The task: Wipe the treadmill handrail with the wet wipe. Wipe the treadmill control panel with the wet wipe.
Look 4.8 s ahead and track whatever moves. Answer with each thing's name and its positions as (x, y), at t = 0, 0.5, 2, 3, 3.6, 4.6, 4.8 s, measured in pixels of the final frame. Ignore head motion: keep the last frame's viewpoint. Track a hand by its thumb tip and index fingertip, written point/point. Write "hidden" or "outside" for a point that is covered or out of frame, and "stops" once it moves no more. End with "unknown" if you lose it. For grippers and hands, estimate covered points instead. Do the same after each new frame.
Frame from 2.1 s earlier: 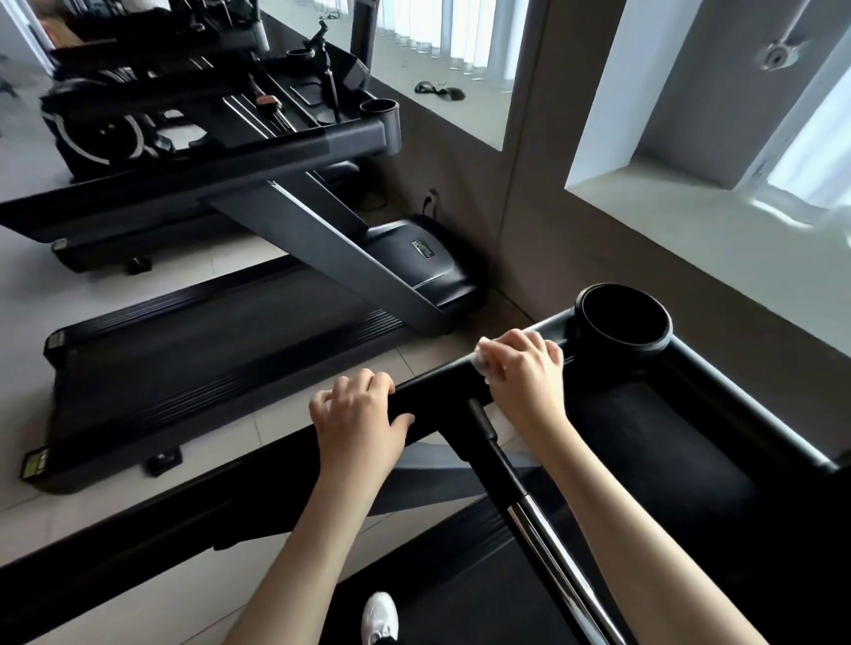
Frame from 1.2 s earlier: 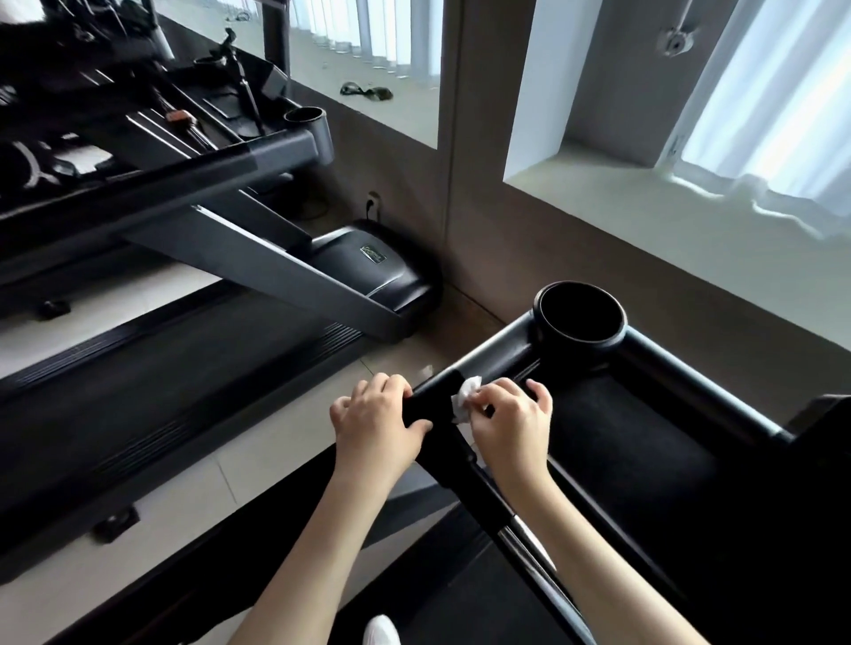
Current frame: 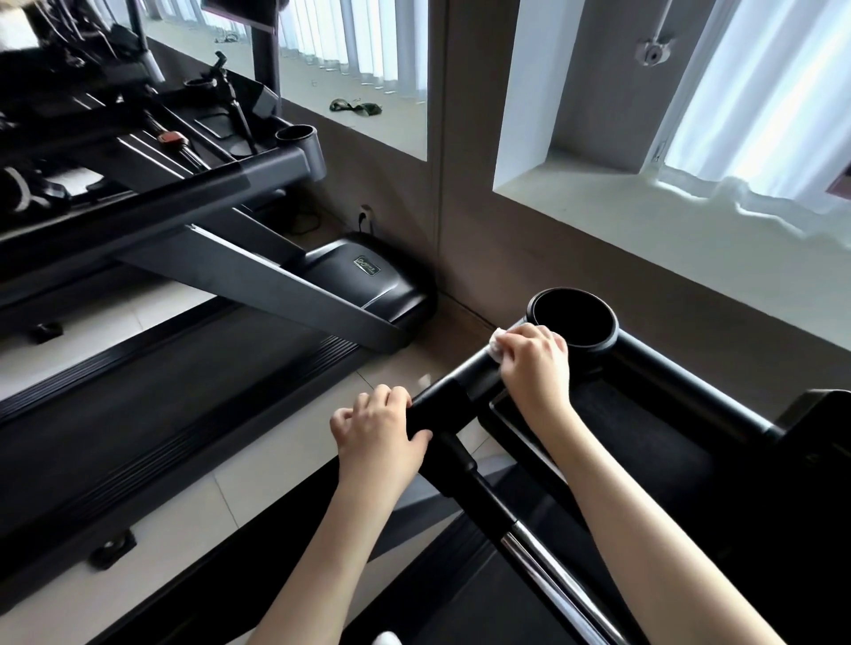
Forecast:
crumpled white wet wipe: (496, 344) (497, 341) (521, 386) (510, 396) (538, 382) (585, 389) (576, 386)
left hand: (430, 415)/(408, 391) (456, 396)/(442, 372) (454, 405)/(440, 381) (453, 408)/(440, 384) (470, 406)/(461, 375) stops
right hand: (502, 351)/(496, 357) (515, 357)/(508, 360) (530, 392)/(528, 386) (507, 398)/(508, 406) (544, 391)/(539, 401) (604, 391)/(594, 405) (583, 398)/(580, 403)

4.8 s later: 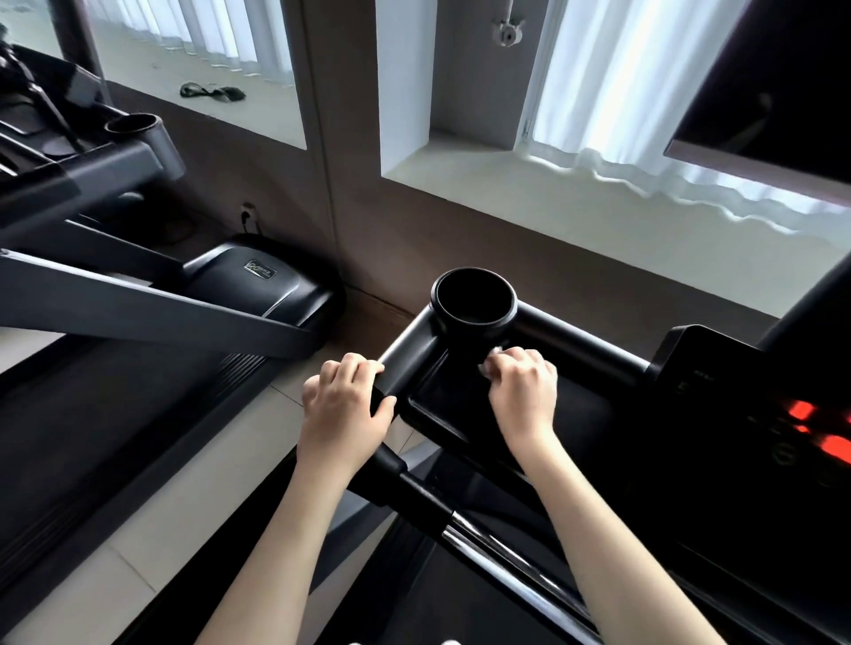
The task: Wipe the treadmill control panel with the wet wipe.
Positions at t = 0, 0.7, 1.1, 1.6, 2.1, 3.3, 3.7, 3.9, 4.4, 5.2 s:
crumpled white wet wipe: (488, 363) (470, 397) (473, 395) (480, 415) (492, 409) (523, 397) (523, 399) (507, 421) (494, 435) (577, 393)
left hand: (386, 401)/(374, 372) (386, 406)/(375, 377) (384, 405)/(374, 378) (382, 406)/(372, 384) (448, 419)/(445, 403) (446, 416)/(444, 407) (445, 417)/(443, 406) (446, 416)/(442, 406) (445, 417)/(441, 406) (449, 421)/(449, 408)
right hand: (496, 373)/(494, 378) (475, 389)/(472, 401) (481, 381)/(475, 395) (482, 406)/(481, 421) (499, 406)/(494, 413) (535, 393)/(530, 400) (535, 390)/(529, 408) (517, 408)/(513, 425) (499, 427)/(494, 447) (591, 397)/(576, 412)

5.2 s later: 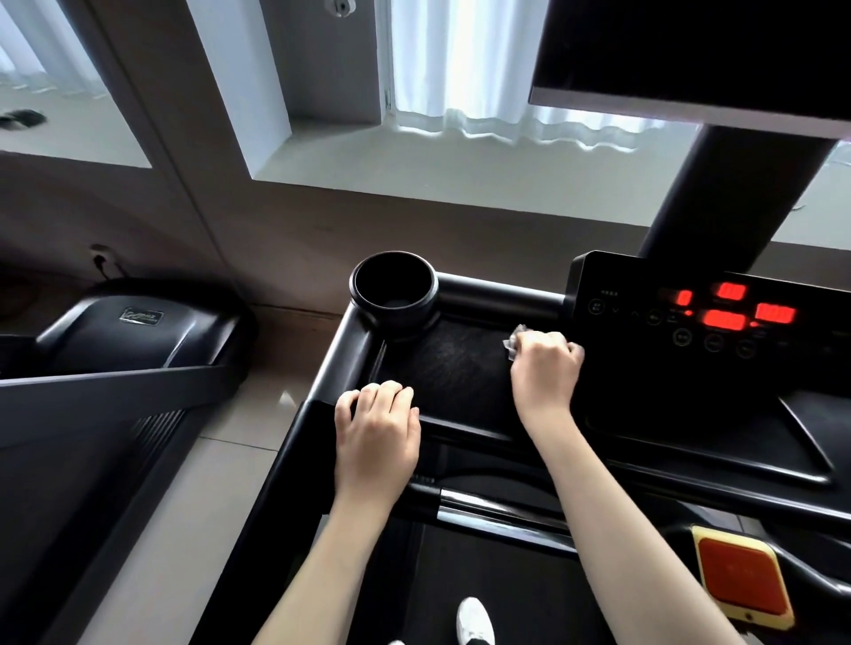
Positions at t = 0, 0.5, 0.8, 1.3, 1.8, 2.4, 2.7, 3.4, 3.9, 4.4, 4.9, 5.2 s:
crumpled white wet wipe: (513, 342) (506, 348) (522, 353) (517, 373) (494, 402) (502, 414) (518, 413) (575, 354) (556, 366) (570, 381) (544, 426) (562, 431)
left hand: (408, 409)/(404, 397) (408, 408)/(404, 396) (408, 408)/(404, 395) (408, 409)/(403, 395) (406, 409)/(402, 396) (408, 409)/(403, 396) (406, 410)/(401, 400) (449, 415)/(448, 401) stops
right hand: (526, 341)/(518, 359) (514, 343)/(506, 360) (530, 352)/(522, 367) (526, 374)/(520, 384) (499, 405)/(495, 413) (506, 415)/(500, 427) (525, 422)/(522, 428) (584, 369)/(574, 370) (564, 373)/(556, 381) (575, 388)/(570, 392) (546, 427)/(542, 432) (565, 433)/(564, 438)

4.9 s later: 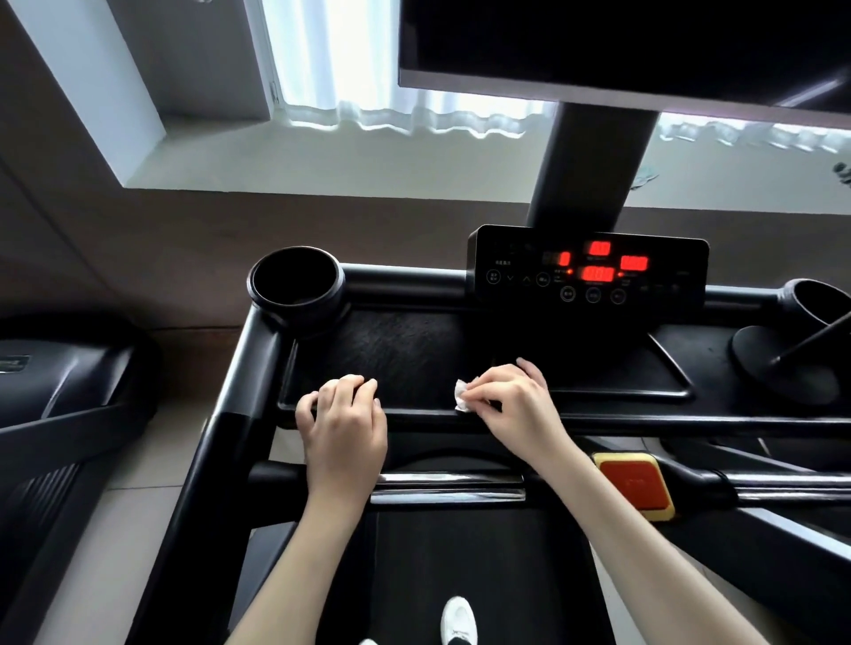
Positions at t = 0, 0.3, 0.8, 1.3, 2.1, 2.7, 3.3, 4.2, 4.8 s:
crumpled white wet wipe: (463, 395) (480, 396) (492, 377) (514, 332) (506, 327) (503, 346) (500, 371) (507, 398) (545, 372)
left hand: (371, 400)/(368, 388) (372, 403)/(367, 389) (388, 404)/(386, 386) (427, 399)/(422, 384) (423, 401)/(420, 384) (428, 396)/(422, 385) (427, 397)/(421, 385) (426, 398)/(420, 386) (420, 404)/(419, 387)
right hand: (465, 395)/(462, 400) (482, 397)/(482, 402) (497, 385)/(495, 387) (521, 345)/(516, 343) (522, 342)/(511, 337) (511, 356)/(506, 359) (508, 378)/(503, 380) (511, 403)/(509, 409) (551, 386)/(548, 386)

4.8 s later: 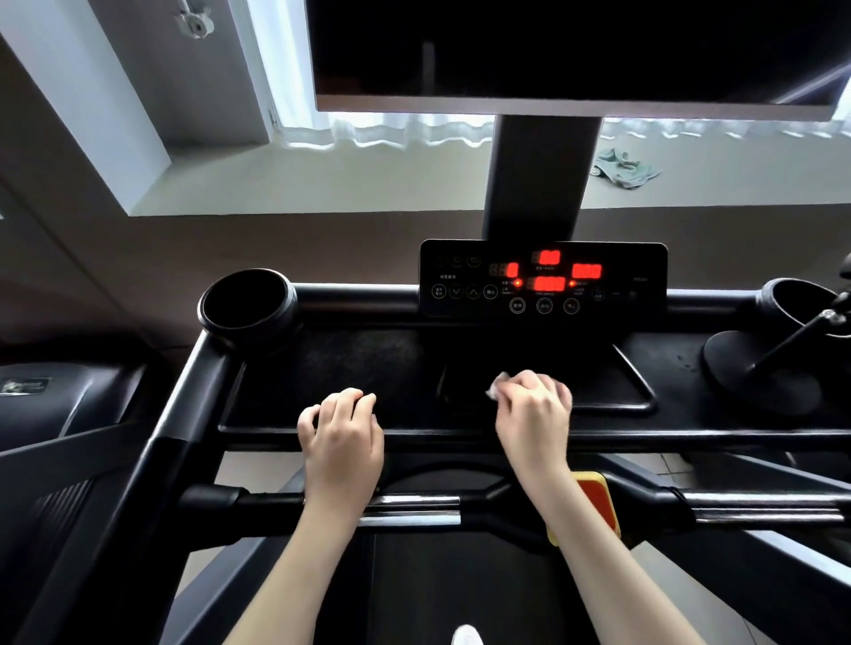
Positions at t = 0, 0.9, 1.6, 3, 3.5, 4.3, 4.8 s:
crumpled white wet wipe: (497, 386) (499, 341) (528, 343) (497, 407) (532, 405) (542, 388) (551, 341)
left hand: (365, 422)/(366, 405) (410, 419)/(413, 404) (410, 420)/(411, 405) (409, 419)/(410, 406) (410, 421)/(410, 406) (459, 420)/(458, 405) (458, 421)/(457, 404)
right hand: (504, 400)/(499, 401) (512, 362)/(499, 353) (537, 361)/(533, 360) (506, 406)/(501, 417) (537, 413)/(531, 421) (553, 397)/(546, 399) (562, 361)/(553, 356)

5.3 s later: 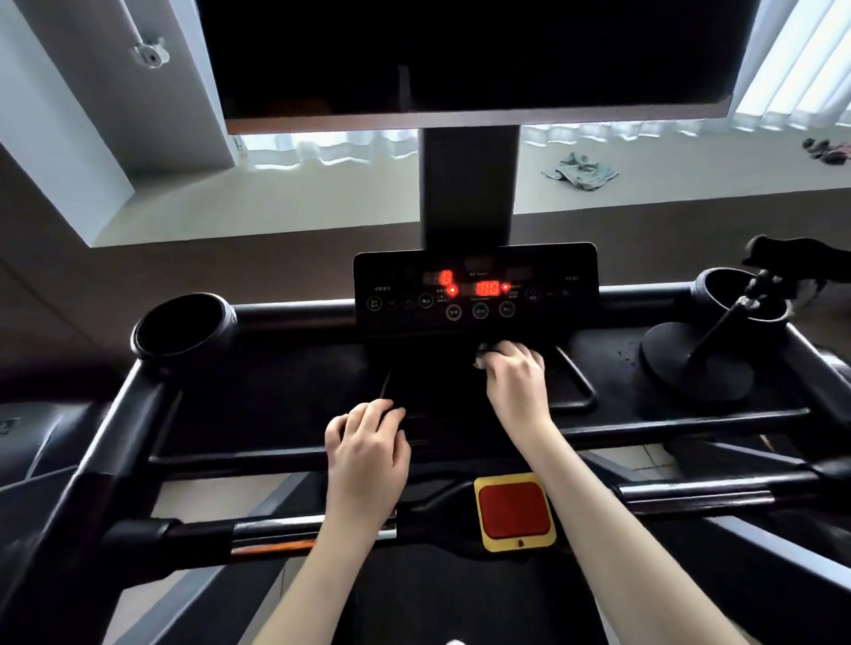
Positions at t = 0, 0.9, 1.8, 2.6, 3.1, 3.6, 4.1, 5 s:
crumpled white wet wipe: (481, 358) (518, 389) (520, 416) (529, 345) (527, 357) (541, 368) (534, 411) (574, 403)
left hand: (395, 434)/(399, 417) (397, 434)/(398, 416) (437, 433)/(434, 409) (448, 430)/(448, 411) (449, 430)/(448, 409) (447, 431)/(447, 410) (445, 431)/(447, 409) (489, 421)/(490, 403)
right hand: (496, 376)/(485, 372) (526, 394)/(517, 400) (522, 414)/(522, 426) (539, 371)/(530, 366) (544, 376)/(538, 377) (551, 384)/(543, 385) (539, 412)/(538, 419) (577, 407)/(576, 412)

